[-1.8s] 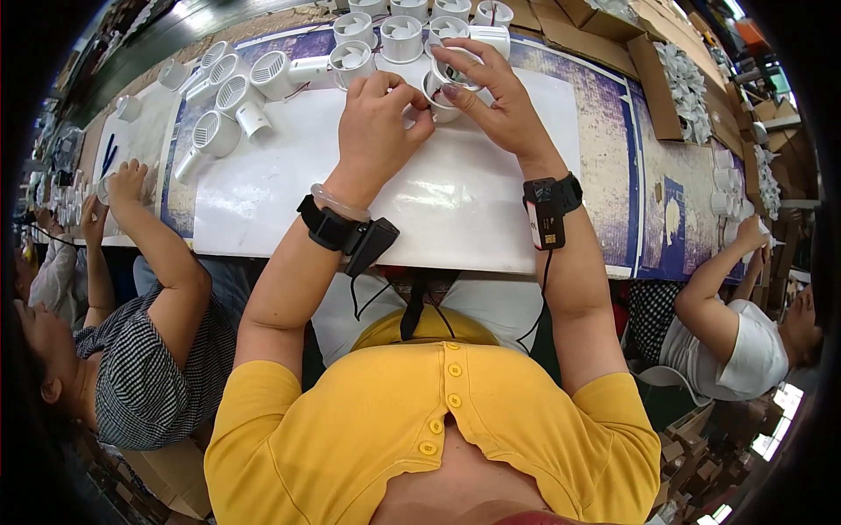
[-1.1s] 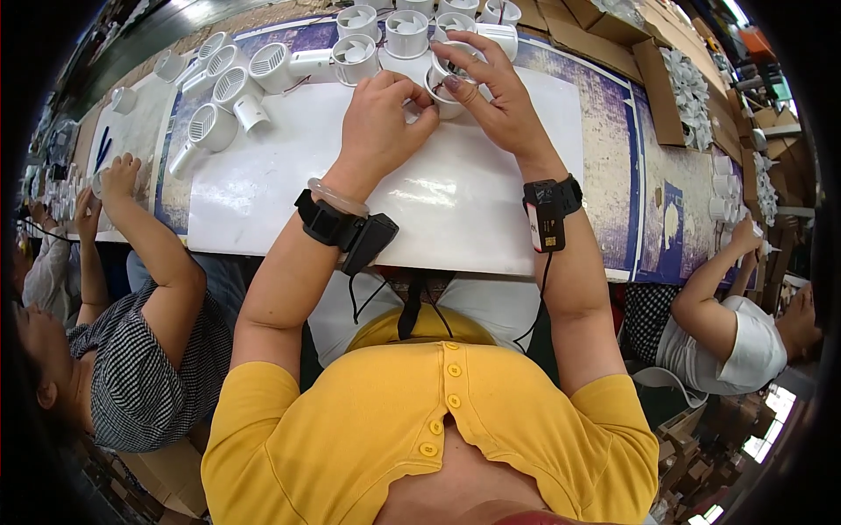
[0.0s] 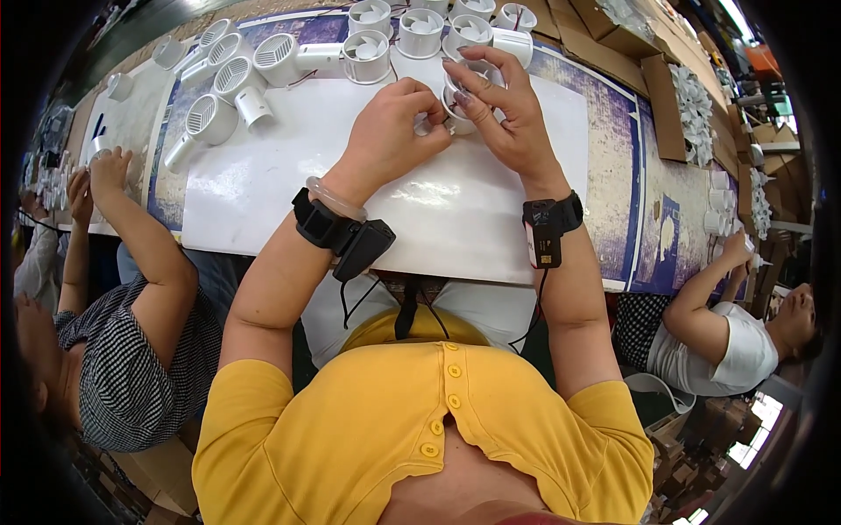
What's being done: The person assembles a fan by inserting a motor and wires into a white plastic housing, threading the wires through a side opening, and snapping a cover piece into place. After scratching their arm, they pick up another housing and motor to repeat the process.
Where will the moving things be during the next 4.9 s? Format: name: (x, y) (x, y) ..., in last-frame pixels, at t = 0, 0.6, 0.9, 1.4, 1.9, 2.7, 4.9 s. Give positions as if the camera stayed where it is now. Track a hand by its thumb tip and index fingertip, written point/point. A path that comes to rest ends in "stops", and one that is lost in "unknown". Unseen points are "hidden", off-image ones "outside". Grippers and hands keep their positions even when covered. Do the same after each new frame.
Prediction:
white handheld fan housing with motor and wires: (460, 105) (465, 108) (478, 111) (455, 120) (448, 125) (426, 93) (445, 124)
left hand: (440, 131)/(433, 124) (428, 147)/(422, 139) (427, 108)/(428, 100) (443, 87)/(456, 71) (444, 89)/(452, 65) (442, 95)/(428, 51) (449, 97)/(448, 75)
right hand: (463, 100)/(445, 73) (470, 119)/(457, 75) (483, 116)/(471, 65) (478, 86)/(442, 64) (462, 85)/(432, 66) (453, 114)/(461, 98) (471, 113)/(469, 130)

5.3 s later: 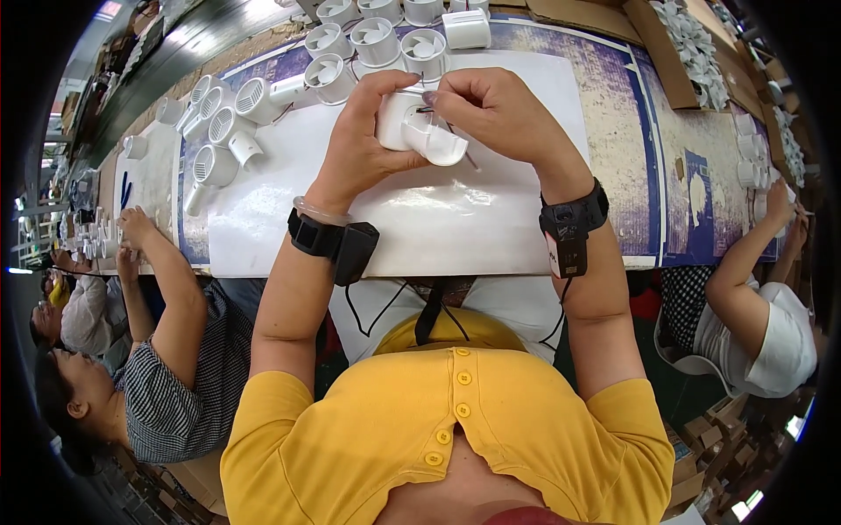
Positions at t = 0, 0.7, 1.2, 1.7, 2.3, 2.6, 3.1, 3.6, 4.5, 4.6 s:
white handheld fan housing with motor and wires: (413, 125) (419, 127) (394, 118) (418, 126) (411, 126) (407, 121) (429, 116) (432, 126) (424, 119) (423, 131)
left hand: (438, 159)/(412, 82) (439, 151)/(427, 93) (420, 134)/(403, 83) (440, 146)/(421, 90) (436, 145)/(407, 88) (442, 138)/(398, 71) (458, 148)/(411, 68) (469, 152)/(391, 59) (461, 146)/(383, 58) (452, 154)/(386, 60)
right hand: (434, 99)/(443, 119) (439, 73)/(441, 98) (442, 108)/(415, 98) (451, 59)/(428, 51) (484, 53)/(450, 22) (441, 89)/(412, 70) (452, 55)/(422, 57) (416, 77)/(395, 84) (417, 80)/(397, 83) (411, 82)/(394, 82)

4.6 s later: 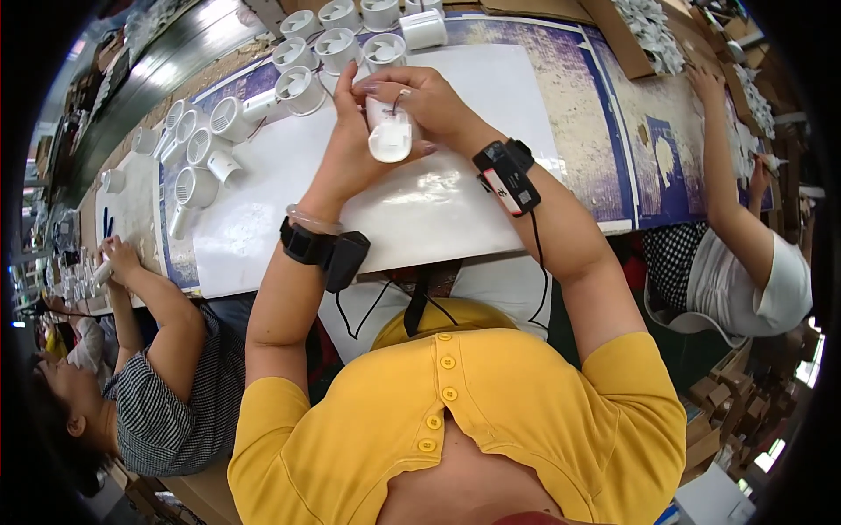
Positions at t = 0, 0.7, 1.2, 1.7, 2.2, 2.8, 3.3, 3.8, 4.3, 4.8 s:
white handheld fan housing with motor and wires: (390, 129) (360, 144) (352, 146) (352, 148) (349, 139) (349, 139) (365, 146) (374, 141) (372, 141) (355, 141)
left hand: (420, 147)/(349, 67) (608, 285)/(637, 245) (582, 312)/(607, 273) (573, 312)/(586, 285) (577, 309)/(590, 292) (584, 318)/(596, 305) (590, 321)/(608, 306) (586, 311)/(601, 294) (590, 316)/(608, 301) (581, 308)/(610, 291)
right hand: (374, 84)/(358, 86) (344, 118)/(342, 110) (336, 120)/(333, 111) (340, 122)/(337, 112) (335, 111)/(335, 104) (339, 109)/(338, 104) (349, 117)/(350, 109) (358, 109)/(356, 103) (356, 108)/(354, 101) (344, 108)/(344, 102)

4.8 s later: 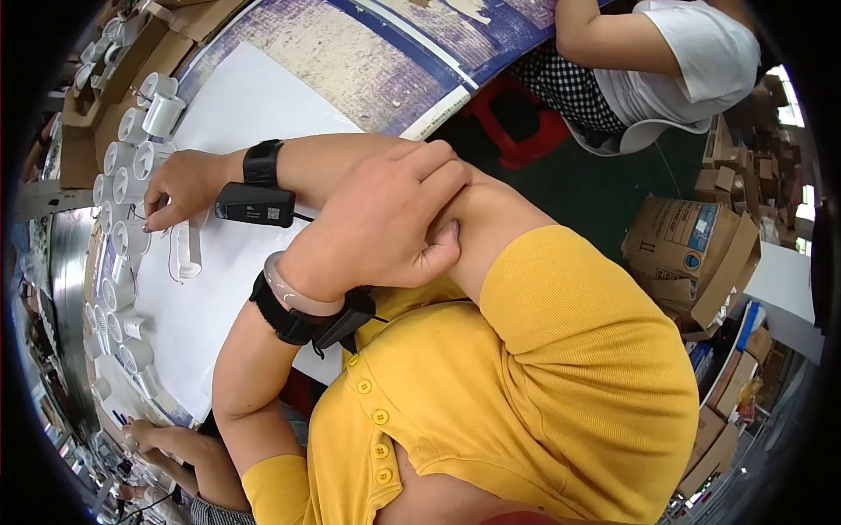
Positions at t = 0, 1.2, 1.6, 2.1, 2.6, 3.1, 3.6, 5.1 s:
white handheld fan housing with motor and wires: (185, 241) (183, 250) (185, 250) (186, 249) (186, 247) (186, 247) (186, 241) (184, 209)
left hand: (441, 230)/(465, 185) (439, 206)/(441, 175) (433, 223)/(452, 195) (439, 215)/(464, 180) (434, 220)/(444, 191) (441, 218)/(440, 191) (454, 195)/(467, 179) (151, 209)/(182, 177)
right hand: (155, 232)/(158, 222) (153, 241)/(156, 233) (155, 241)/(158, 233) (154, 243)/(156, 233) (154, 242)/(157, 232) (154, 242)/(158, 230) (158, 232)/(159, 218) (155, 191)/(149, 204)

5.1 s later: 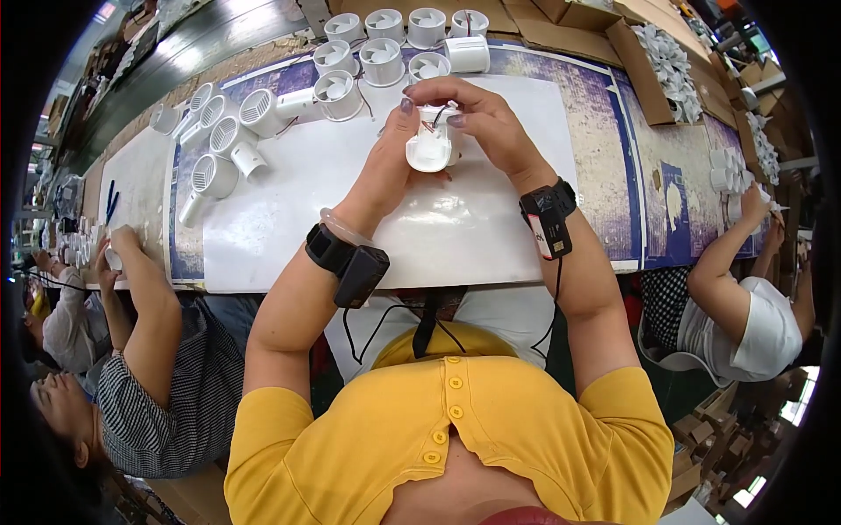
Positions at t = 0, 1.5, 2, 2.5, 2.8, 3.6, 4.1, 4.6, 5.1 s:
white handheld fan housing with motor and wires: (432, 139) (435, 142) (407, 127) (404, 133) (408, 118) (412, 125) (437, 118) (420, 110) (456, 119)
left hand: (405, 103)/(436, 110) (399, 109)/(426, 101) (357, 104)/(395, 88) (366, 110)/(392, 87) (441, 126)/(407, 83) (446, 132)/(407, 93) (468, 137)/(413, 85) (438, 137)/(391, 76) (458, 152)/(428, 89)
right hand: (448, 106)/(416, 100) (433, 105)/(423, 115) (430, 95)/(401, 84) (434, 103)/(411, 92) (443, 97)/(424, 85) (461, 90)/(423, 99) (499, 73)/(450, 78) (544, 67)/(508, 51) (513, 70)/(452, 78)

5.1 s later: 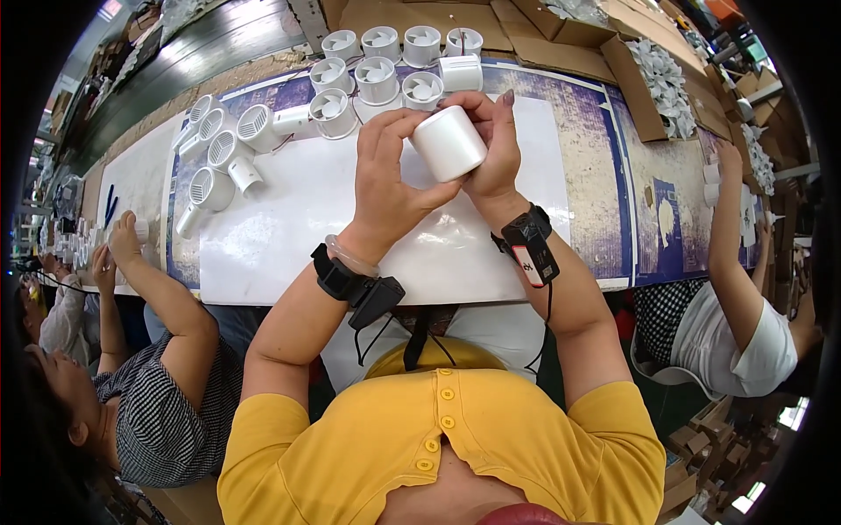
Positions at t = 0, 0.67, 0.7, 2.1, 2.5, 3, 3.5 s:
white handheld fan housing with motor and wires: (448, 143) (440, 144) (439, 143) (411, 146) (224, 236) (178, 209) (163, 219)
left hand: (450, 174)/(422, 112) (445, 170)/(420, 124) (446, 170)/(421, 124) (426, 181)/(393, 117) (242, 258)/(209, 213) (199, 228)/(167, 214) (220, 209)/(194, 173)
right hand: (506, 93)/(446, 101) (476, 101)/(438, 107) (478, 98)/(438, 107) (508, 92)/(455, 84) (475, 95)/(434, 101) (462, 102)/(423, 110) (449, 108)/(415, 118)

